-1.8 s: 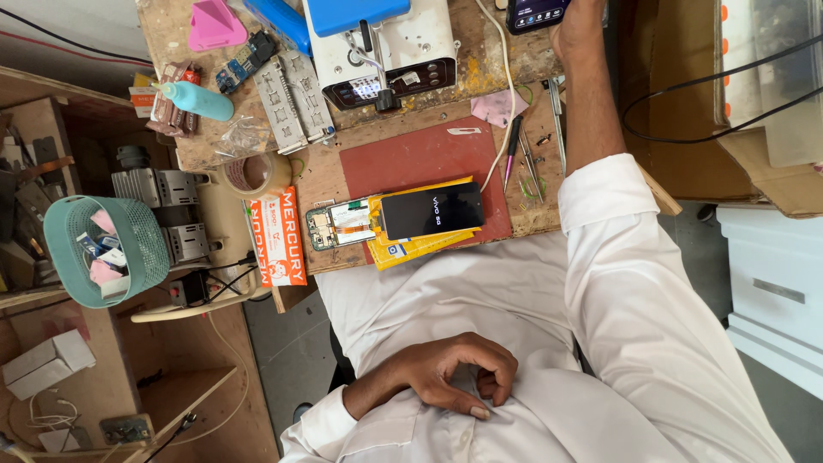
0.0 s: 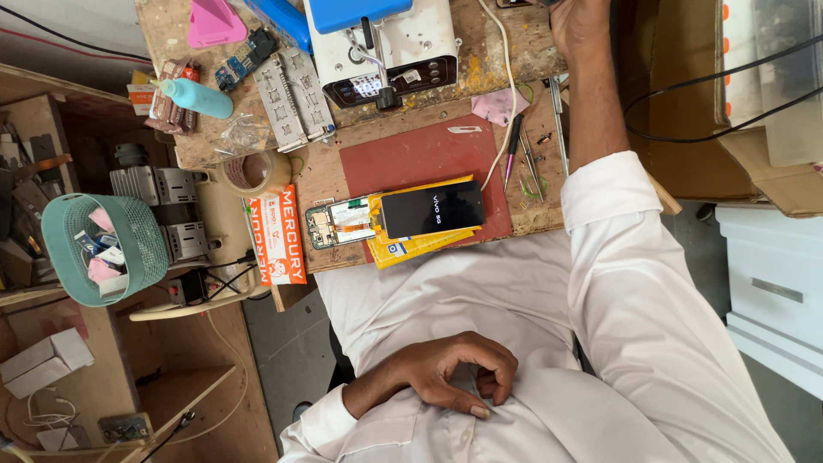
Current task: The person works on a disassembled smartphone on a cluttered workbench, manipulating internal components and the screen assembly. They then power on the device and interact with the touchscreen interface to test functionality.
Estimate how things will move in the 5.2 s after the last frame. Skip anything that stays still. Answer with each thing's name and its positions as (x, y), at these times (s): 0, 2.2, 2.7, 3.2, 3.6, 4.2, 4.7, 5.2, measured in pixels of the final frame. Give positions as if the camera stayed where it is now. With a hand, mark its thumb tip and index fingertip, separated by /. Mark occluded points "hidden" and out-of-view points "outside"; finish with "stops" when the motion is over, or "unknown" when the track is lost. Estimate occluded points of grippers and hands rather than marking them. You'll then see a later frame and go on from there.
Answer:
clear plastic screen sleeve: hidden hidden hidden hidden hidden hidden (571, 47) (610, 39)
left hand: (483, 420)/(487, 406) (482, 420)/(484, 407) (484, 416)/(488, 403) (490, 418)/(492, 405) (494, 416)/(495, 403) (505, 132)/(515, 88) (513, 137)/(517, 81) (494, 171)/(518, 112)

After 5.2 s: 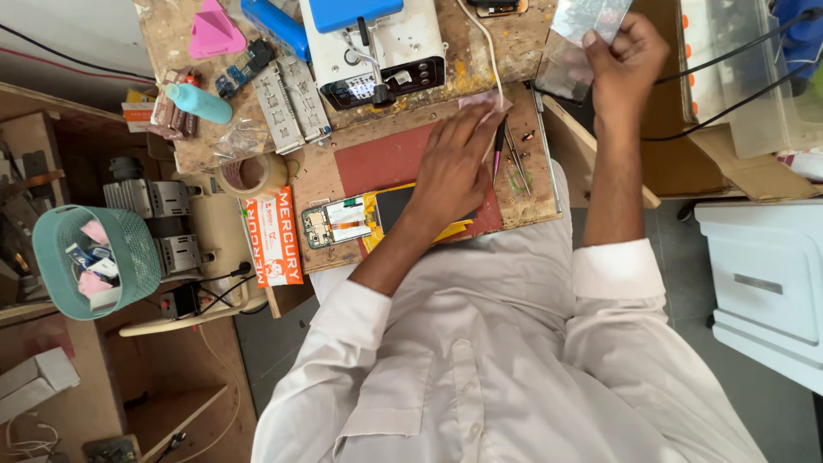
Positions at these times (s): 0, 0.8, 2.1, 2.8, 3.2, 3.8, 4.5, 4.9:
clear plastic screen sleeve: (581, 44) (418, 169) (135, 29) hidden hidden hidden hidden hidden
phone display panel: (399, 207) (399, 207) (399, 207) (399, 207) (399, 207) (412, 202) (418, 197) (422, 196)
yellow display packet: (419, 224) (419, 224) (419, 224) (419, 224) (419, 224) (403, 218) (410, 212) (413, 211)
left hand: (480, 167)/(499, 109) (418, 219)/(410, 178) (110, 2)/outside (167, 172)/(138, 151) (356, 249)/(317, 206) (366, 254)/(338, 184) (368, 253)/(345, 196) (369, 229)/(357, 203)
right hand: (589, 38)/(597, 27) (506, 178)/(495, 160) (487, 228)/(479, 214) (473, 211)/(480, 176) (452, 235)/(447, 174) (435, 235)/(416, 175) (449, 226)/(420, 171) (447, 234)/(421, 172)

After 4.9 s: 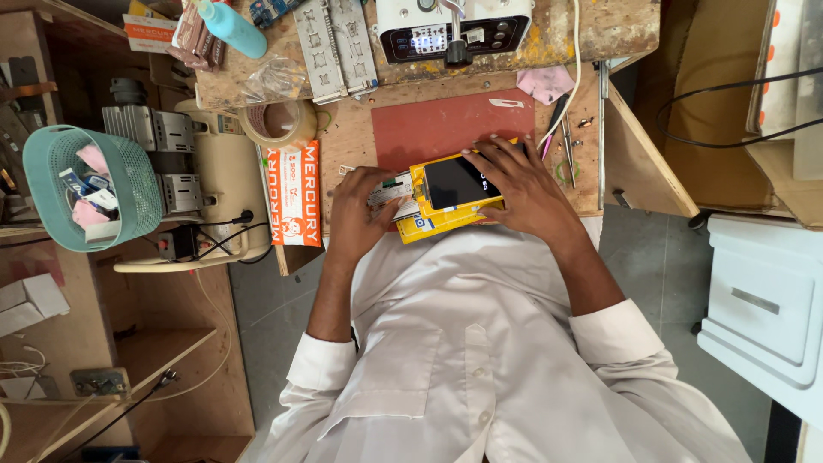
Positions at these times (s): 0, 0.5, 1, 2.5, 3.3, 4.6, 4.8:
left hand: (402, 204)/(393, 175) (417, 184)/(412, 181) (415, 182)/(413, 178) (411, 180)/(410, 168) (432, 231)/(415, 161) (435, 226)/(419, 162) (433, 224)/(418, 164)
right hand: (481, 219)/(467, 150) (482, 214)/(469, 153) (481, 215)/(469, 155) (480, 212)/(472, 153) (496, 211)/(496, 187) (474, 238)/(470, 204) (456, 253)/(449, 215)

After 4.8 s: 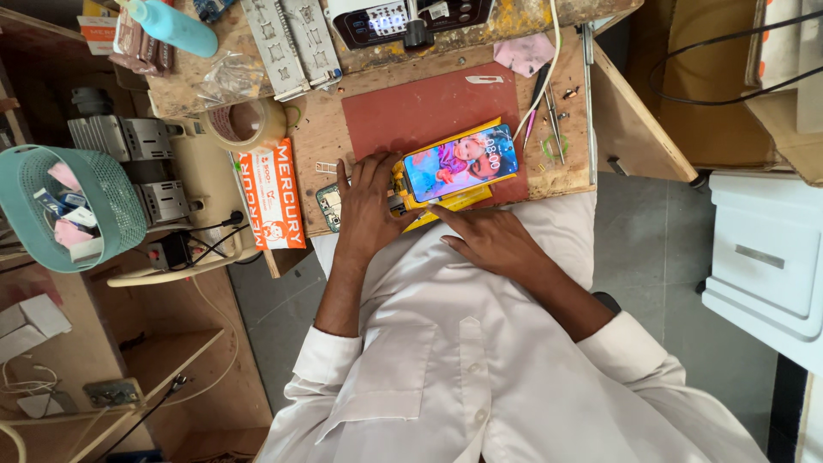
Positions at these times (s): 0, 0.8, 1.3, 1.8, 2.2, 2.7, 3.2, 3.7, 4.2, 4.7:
right hand: (446, 242)/(435, 203) (495, 195)/(507, 156) (476, 211)/(484, 171) (421, 232)/(420, 181) (450, 219)/(453, 177) (455, 249)/(478, 247) (458, 246)/(478, 244) (435, 235)/(429, 204) (477, 212)/(482, 176) (466, 222)/(471, 180)

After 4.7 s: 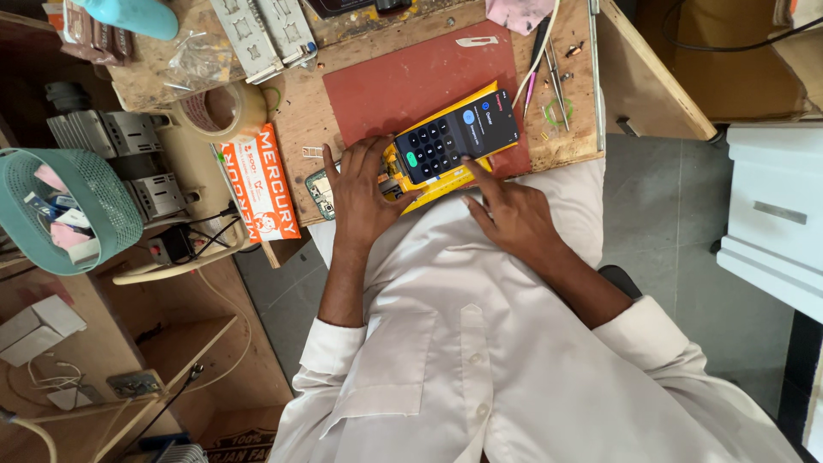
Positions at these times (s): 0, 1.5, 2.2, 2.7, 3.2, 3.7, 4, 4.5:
right hand: (466, 202)/(469, 156) (479, 192)/(497, 139) (485, 184)/(509, 131) (440, 198)/(443, 146) (457, 213)/(459, 179) (451, 210)/(452, 165) (454, 217)/(456, 179) (474, 191)/(482, 150)

